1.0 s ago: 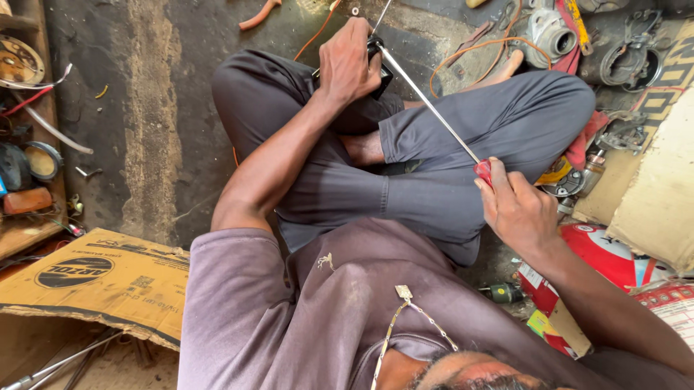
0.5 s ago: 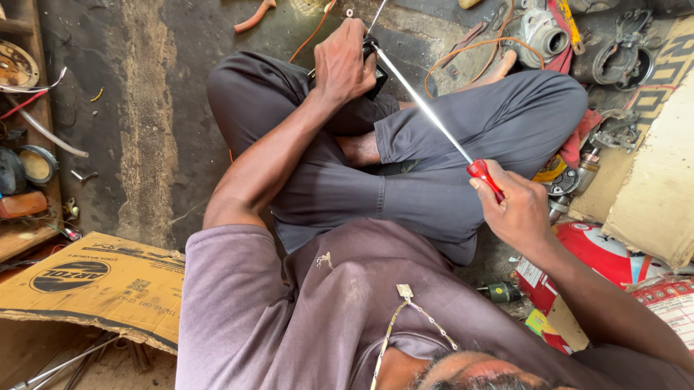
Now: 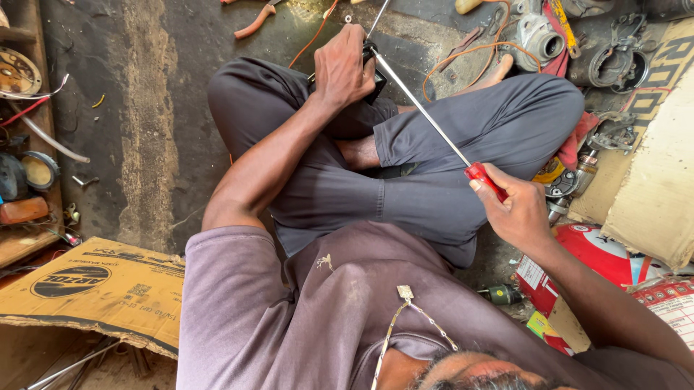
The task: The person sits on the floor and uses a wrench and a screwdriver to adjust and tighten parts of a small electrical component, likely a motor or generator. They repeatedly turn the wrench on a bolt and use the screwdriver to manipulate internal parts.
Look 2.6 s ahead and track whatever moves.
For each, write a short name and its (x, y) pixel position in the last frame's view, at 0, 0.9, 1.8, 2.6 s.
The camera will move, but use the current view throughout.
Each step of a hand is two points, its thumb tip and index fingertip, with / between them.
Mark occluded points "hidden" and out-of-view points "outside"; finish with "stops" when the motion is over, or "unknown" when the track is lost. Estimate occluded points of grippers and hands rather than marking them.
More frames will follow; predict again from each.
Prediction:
long red-handled screwdriver: (440, 128) (441, 131) (434, 143) (415, 209)
black electric horn with metal bracket: (369, 63) (370, 64) (365, 59) (366, 41)
left hand: (371, 59)/(361, 41) (372, 61)/(362, 43) (377, 54)/(361, 35) (373, 30)/(353, 17)
right hand: (475, 184)/(484, 164) (478, 185)/(468, 170) (466, 205)/(461, 189) (477, 214)/(490, 203)

